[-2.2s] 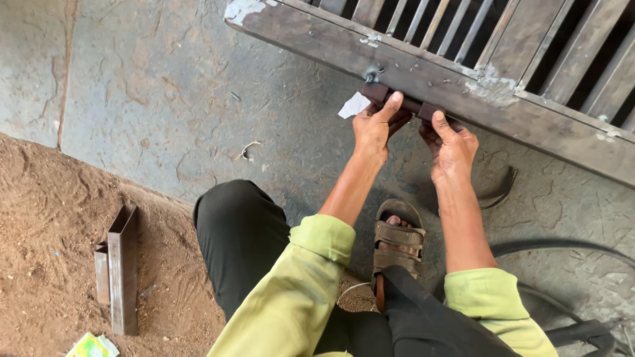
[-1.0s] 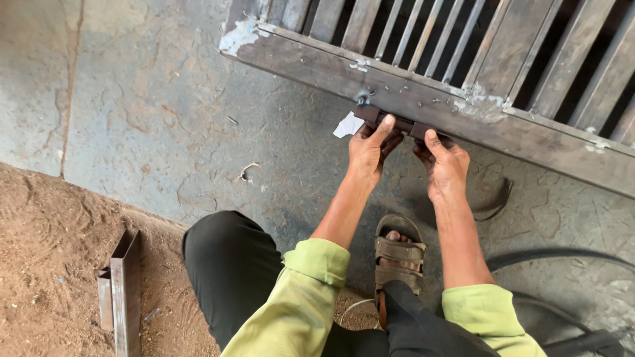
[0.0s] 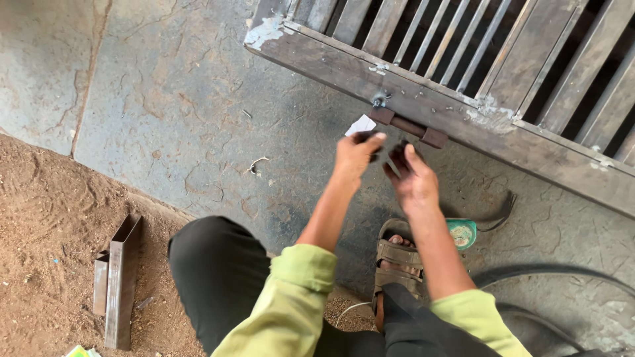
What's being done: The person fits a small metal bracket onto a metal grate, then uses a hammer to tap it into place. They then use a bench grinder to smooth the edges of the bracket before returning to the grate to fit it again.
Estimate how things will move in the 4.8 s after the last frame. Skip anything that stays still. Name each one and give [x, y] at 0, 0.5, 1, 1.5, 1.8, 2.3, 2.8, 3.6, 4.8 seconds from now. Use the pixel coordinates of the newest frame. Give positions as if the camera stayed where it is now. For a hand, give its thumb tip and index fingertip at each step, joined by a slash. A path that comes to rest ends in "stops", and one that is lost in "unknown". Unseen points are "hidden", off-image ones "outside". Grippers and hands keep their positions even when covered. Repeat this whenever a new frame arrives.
small rusty hinge sleeve bracket: [434, 138] [437, 138] [435, 137] [432, 139] [432, 139] [432, 139] [432, 139] [424, 129] hidden
left hand: [384, 137]/[379, 137] [293, 122]/[285, 115] [284, 167]/[279, 156] [263, 170]/[258, 162] [294, 165]/[284, 157] [325, 134]/[315, 126] [407, 134]/[403, 144] [403, 109]/[401, 120] unknown
right hand: [414, 144]/[407, 139] [412, 122]/[408, 124] [408, 120]/[405, 124] [485, 197]/[507, 208] [474, 235]/[487, 238] [494, 251]/[516, 246] [469, 294]/[486, 296] outside unknown

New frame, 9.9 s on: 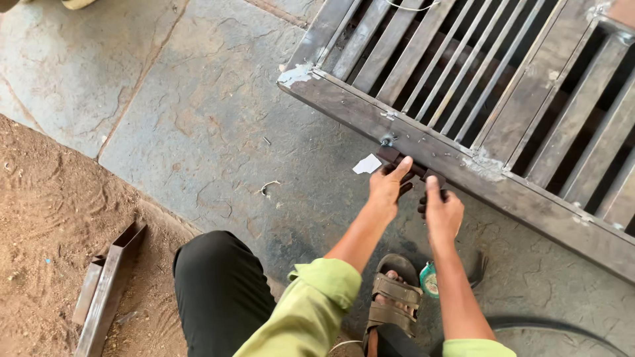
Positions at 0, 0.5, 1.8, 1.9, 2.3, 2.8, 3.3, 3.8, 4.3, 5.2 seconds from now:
green tape measure: [430, 282] [430, 282] [430, 282] [430, 282] [430, 282] [430, 282] [430, 282] [430, 282] [430, 282] [456, 285]
left hand: [407, 162]/[404, 162] [411, 161]/[407, 164] [410, 161]/[410, 165] [410, 161]/[410, 165] [411, 162]/[410, 165] [412, 163]/[410, 168] [379, 175]/[380, 177] [309, 174]/[312, 174] [314, 176]/[318, 176] [274, 152]/[267, 147]
right hand: [432, 180]/[427, 195] [438, 178]/[438, 185] [445, 177]/[435, 181] [443, 177]/[435, 181] [445, 176]/[439, 180] [438, 180]/[433, 180] [388, 239]/[399, 239] [410, 226]/[411, 218] [393, 213]/[398, 209] unknown

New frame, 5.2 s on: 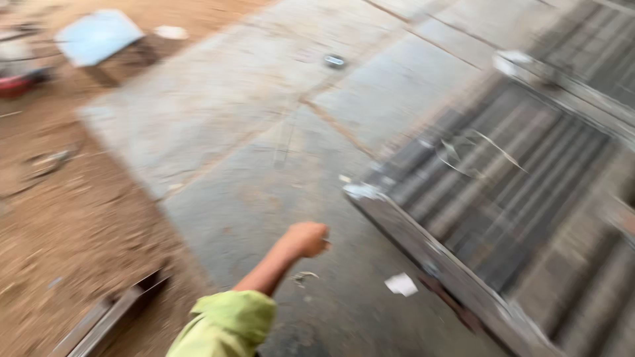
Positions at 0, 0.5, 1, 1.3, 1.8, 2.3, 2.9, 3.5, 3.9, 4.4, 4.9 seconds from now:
small rusty hinge sleeve bracket: [469, 319] [469, 319] [466, 317] [467, 319] [466, 319] [466, 317] [466, 318] [468, 320] [471, 305] [471, 309] [466, 324]
left hand: [327, 247]/[320, 241] [402, 317]/[389, 309] [445, 303]/[444, 305] [447, 300]/[445, 301] [447, 298]/[446, 300] [444, 298]/[447, 300] [447, 294]/[442, 292] stops

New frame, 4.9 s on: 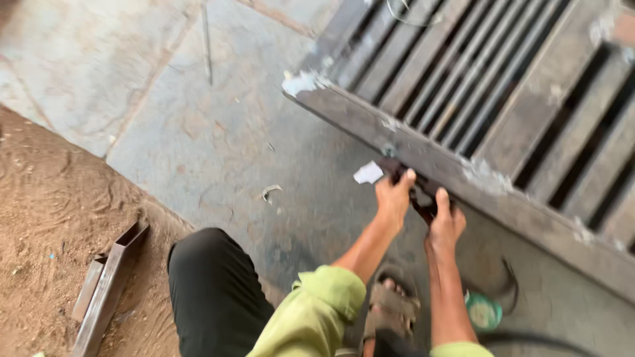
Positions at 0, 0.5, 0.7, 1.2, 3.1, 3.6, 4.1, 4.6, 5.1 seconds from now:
small rusty hinge sleeve bracket: [433, 188] [437, 169] [435, 179] [434, 195] [445, 241] stops
flat steel bar: hidden hidden hidden hidden hidden hidden hidden [429, 209] [435, 190]
left hand: [412, 163]/[409, 163] [414, 156]/[413, 157] [414, 168]/[411, 166] [412, 173]/[412, 175] [429, 175]/[427, 175] [441, 186]/[438, 191] [319, 161]/[329, 171] [308, 164]/[317, 169] [335, 167]/[344, 172]
right hand: [443, 182]/[436, 177] [446, 176]/[442, 172] [446, 185]/[435, 181] [441, 185]/[434, 185] [563, 242]/[586, 241] unknown

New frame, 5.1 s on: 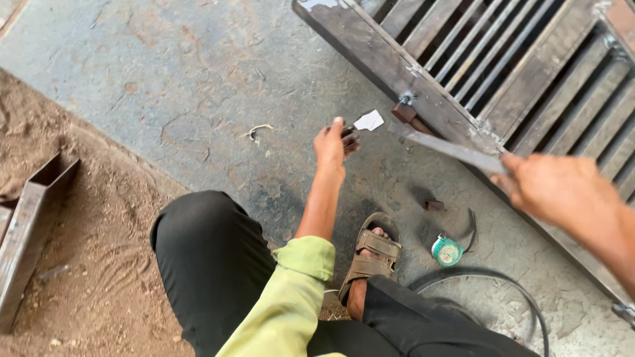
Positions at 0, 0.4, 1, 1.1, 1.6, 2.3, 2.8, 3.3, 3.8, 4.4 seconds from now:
flat steel bar: [461, 153] [423, 185] [412, 160] [414, 200] [398, 192] [383, 189] stops
left hand: [337, 119]/[343, 125] [288, 111]/[294, 115] [277, 110]/[282, 113] [277, 111]/[282, 114] [381, 124]/[379, 125] [420, 127]/[416, 127] [421, 133]/[415, 134] [336, 107]/[321, 96] [280, 125]/[265, 109] [264, 130]/[251, 117]
right hand: [500, 186]/[514, 174] [439, 207]/[446, 192] [431, 181]/[452, 171] [434, 201]/[448, 186] [410, 216]/[423, 213] [424, 206]/[432, 193] [439, 158]/[429, 159] [429, 129]/[424, 133] stops

